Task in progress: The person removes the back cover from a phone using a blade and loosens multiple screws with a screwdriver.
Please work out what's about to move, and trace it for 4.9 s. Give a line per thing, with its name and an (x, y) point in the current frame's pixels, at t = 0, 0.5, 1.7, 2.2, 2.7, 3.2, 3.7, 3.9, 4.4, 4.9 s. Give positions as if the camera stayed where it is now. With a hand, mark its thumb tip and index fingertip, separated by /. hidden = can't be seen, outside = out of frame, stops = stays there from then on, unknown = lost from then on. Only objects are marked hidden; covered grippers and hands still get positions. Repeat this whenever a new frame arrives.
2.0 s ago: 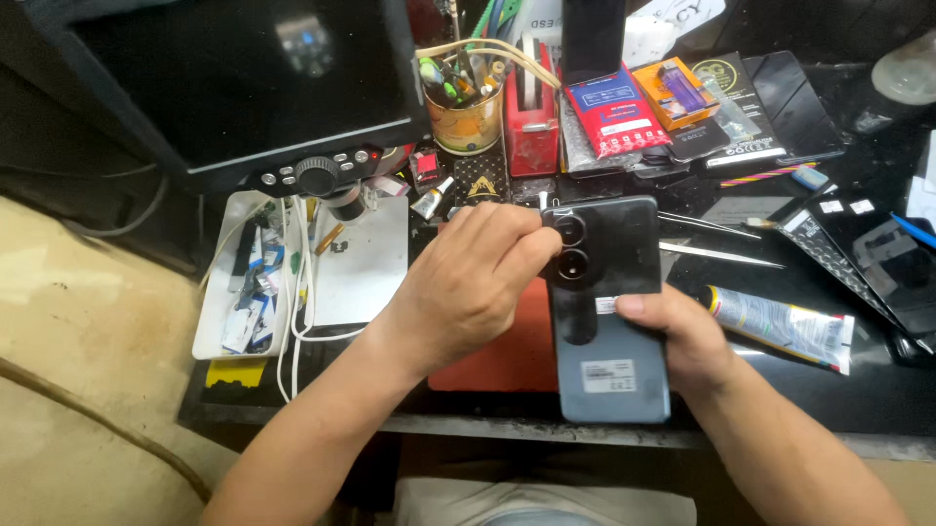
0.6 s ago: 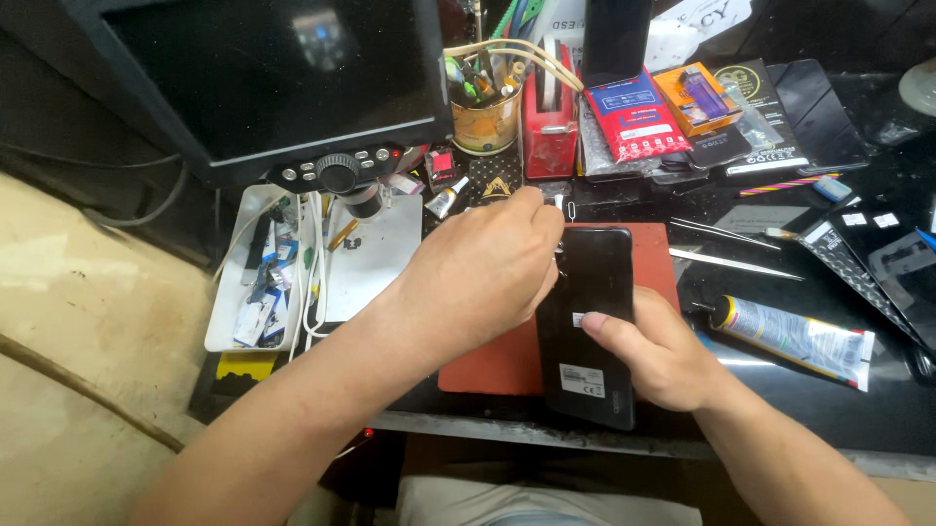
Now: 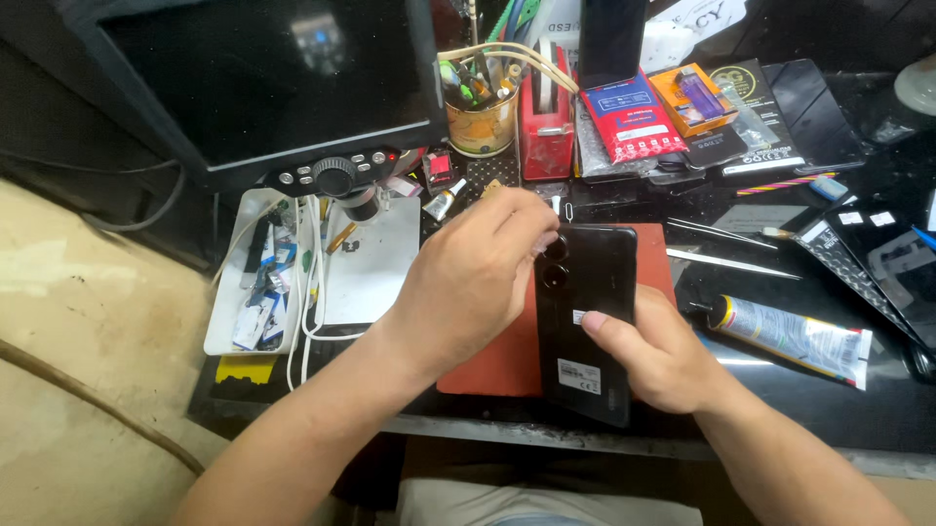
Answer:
dark gray smartphone with stickers: (588, 324) (569, 298) (607, 341) (610, 342) (611, 344) (615, 345) (597, 283) (610, 310) stops
left hand: (529, 232)/(546, 235) (525, 240)/(527, 241) (573, 297)/(616, 255) (587, 282)/(578, 290) (594, 261)/(578, 287) (611, 283)/(588, 293) (548, 191)/(540, 185) (536, 240)/(533, 242) (586, 261)/(573, 242) (593, 262)/(572, 251)
right hand: (592, 314)/(587, 326) (581, 324)/(571, 254) (587, 346)/(564, 332) (577, 345)/(565, 339) (587, 339)/(577, 337) (579, 342)/(558, 331) (590, 321)/(594, 230) (597, 313)/(599, 317) (583, 327)/(589, 323) (584, 330)/(569, 305)

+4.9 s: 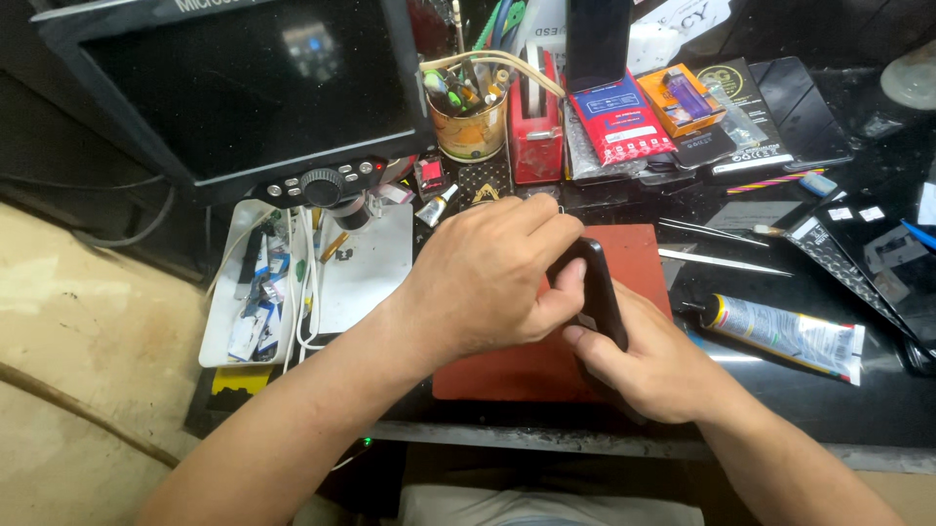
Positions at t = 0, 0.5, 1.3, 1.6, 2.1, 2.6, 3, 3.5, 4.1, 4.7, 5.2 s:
dark gray smartphone with stickers: (600, 316) (600, 322) (561, 332) (635, 281) (667, 260) (667, 277) (619, 252) (571, 287) (540, 307) stops
crumpled clear plastic scrap: hidden hidden hidden hidden (580, 322) (502, 310) hidden hidden hidden hidden hidden
left hand: (575, 264)/(555, 253) (565, 258)/(570, 222) (523, 226)/(513, 229) (486, 227)/(500, 235) (574, 322)/(584, 317) (510, 314)/(524, 314) (514, 310)/(524, 299) (550, 306)/(548, 284) (484, 319)/(490, 296) (492, 317)/(491, 311) (493, 316)/(491, 298)
right hand: (571, 331)/(557, 307) (581, 328)/(563, 334) (573, 374)/(524, 279) (657, 260)/(583, 255) (708, 228)/(618, 224) (707, 254)/(609, 239) (608, 292)/(631, 184) (589, 308)/(587, 227) (547, 325)/(568, 267) stops

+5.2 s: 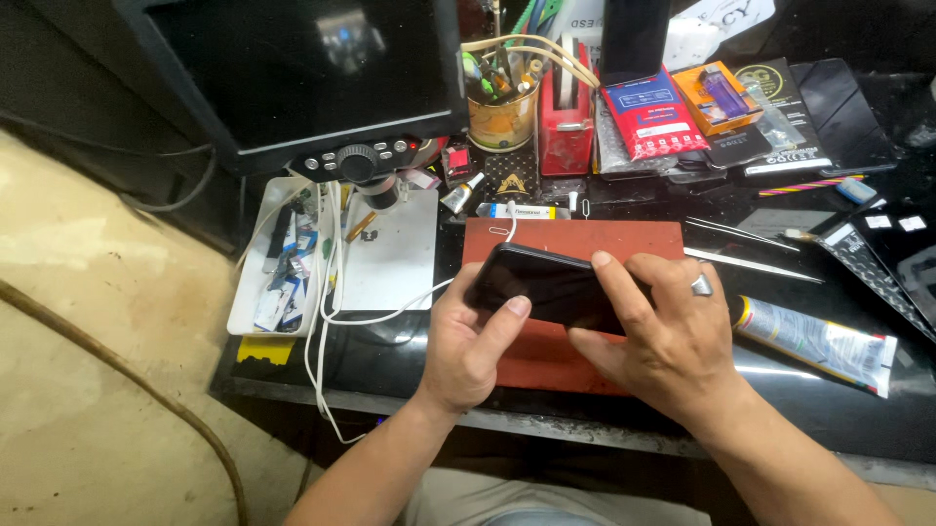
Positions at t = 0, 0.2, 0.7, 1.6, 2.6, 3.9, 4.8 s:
dark gray smartphone with stickers: (567, 291) (566, 290) (594, 280) (593, 304) (585, 313) (574, 291) (556, 252)
left hand: (523, 300)/(521, 282) (523, 300)/(521, 283) (550, 286)/(544, 217) (573, 277)/(569, 226) (541, 268)/(563, 269) (547, 273)/(551, 234) (534, 260)/(513, 204)
right hand: (576, 310)/(601, 262) (574, 308)/(604, 260) (594, 337)/(576, 245) (619, 352)/(558, 308) (607, 350)/(548, 315) (575, 355)/(568, 270) (601, 320)/(596, 267)

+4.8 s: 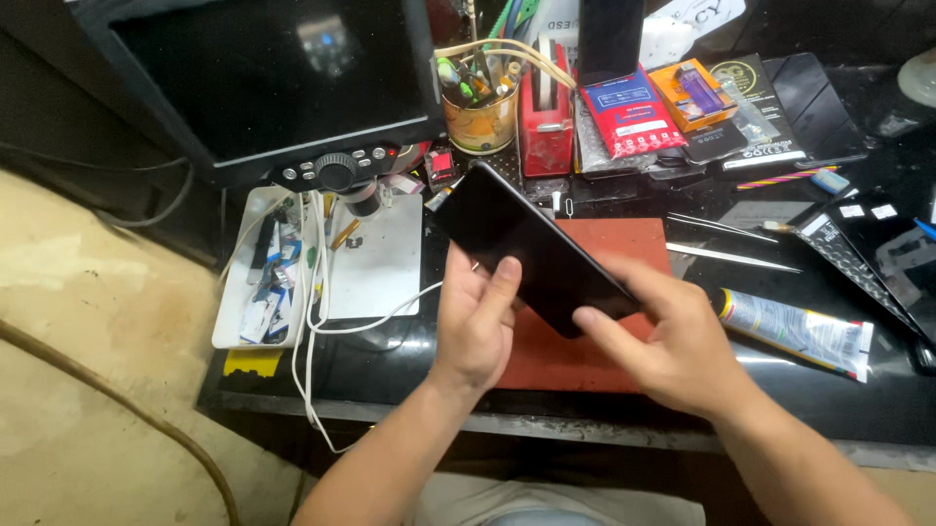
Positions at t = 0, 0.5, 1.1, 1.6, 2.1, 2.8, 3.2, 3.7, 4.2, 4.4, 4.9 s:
dark gray smartphone with stickers: (534, 251) (522, 245) (540, 244) (556, 261) (570, 289) (492, 250) (478, 251) (409, 260) (402, 273) (414, 276) (491, 244)
left hand: (512, 260)/(490, 205) (536, 259)/(521, 212) (550, 253)/(547, 208) (565, 299)/(558, 198) (572, 340)/(595, 214) (477, 243)/(539, 229) (477, 254)/(485, 224) (378, 242)/(445, 197) (372, 261)/(454, 208) (390, 263)/(461, 212) (494, 232)/(482, 207)
right hand: (581, 317)/(575, 264) (547, 365)/(555, 320) (551, 346)/(558, 333) (623, 277)/(620, 272) (595, 262)/(623, 187) (657, 225)/(644, 215) (567, 191)/(558, 186) (573, 197)/(567, 188) (572, 201)/(569, 187) (563, 194)/(560, 184) (569, 195)/(569, 189)

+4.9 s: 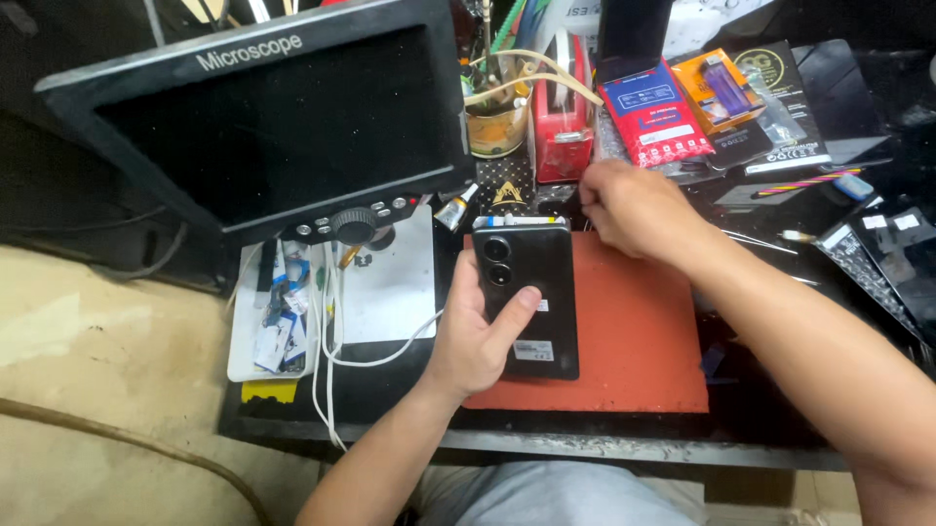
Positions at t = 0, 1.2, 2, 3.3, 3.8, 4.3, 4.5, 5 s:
dark gray smartphone with stickers: (528, 301) (499, 316) (520, 292) (525, 283) (526, 286) stops
smartphone in green case: (635, 29) (635, 29) (635, 29) (635, 29) (635, 29) outside outside outside
left hand: (531, 290)/(516, 258) (492, 309)/(483, 283) (521, 283)/(508, 257) stops
right hand: (592, 212)/(591, 204) (598, 211)/(594, 198) (597, 219)/(594, 203) (630, 211)/(597, 212) (694, 99)/(693, 89) outside (603, 6)/outside (654, 184)/(655, 96)

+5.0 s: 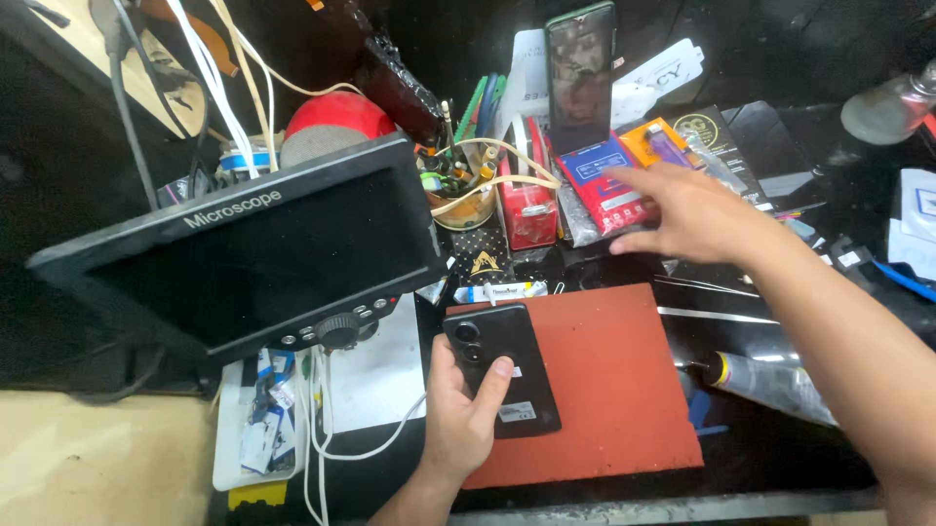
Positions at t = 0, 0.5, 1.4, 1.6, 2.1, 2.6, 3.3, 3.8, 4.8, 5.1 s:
dark gray smartphone with stickers: (505, 371) (511, 366) (532, 373) (532, 371) (532, 370) (538, 370) (546, 377) (540, 372) (533, 363) (530, 366)
left hand: (505, 363)/(487, 334) (507, 354)/(487, 331) (537, 363)/(517, 351) (535, 364)/(516, 352) (533, 363)/(515, 351) (541, 361)/(495, 321) (533, 371)/(544, 348) (524, 362)/(523, 358) (485, 370)/(552, 320) (476, 353)/(556, 333)
right hand: (616, 251)/(606, 172) (613, 241)/(612, 215) (585, 333)/(590, 312) (584, 335)/(590, 313) (576, 336)/(584, 320) (570, 327)/(566, 321) (549, 341)/(542, 329) (588, 341)/(577, 315) (574, 328)/(579, 322) (577, 334)/(584, 334)

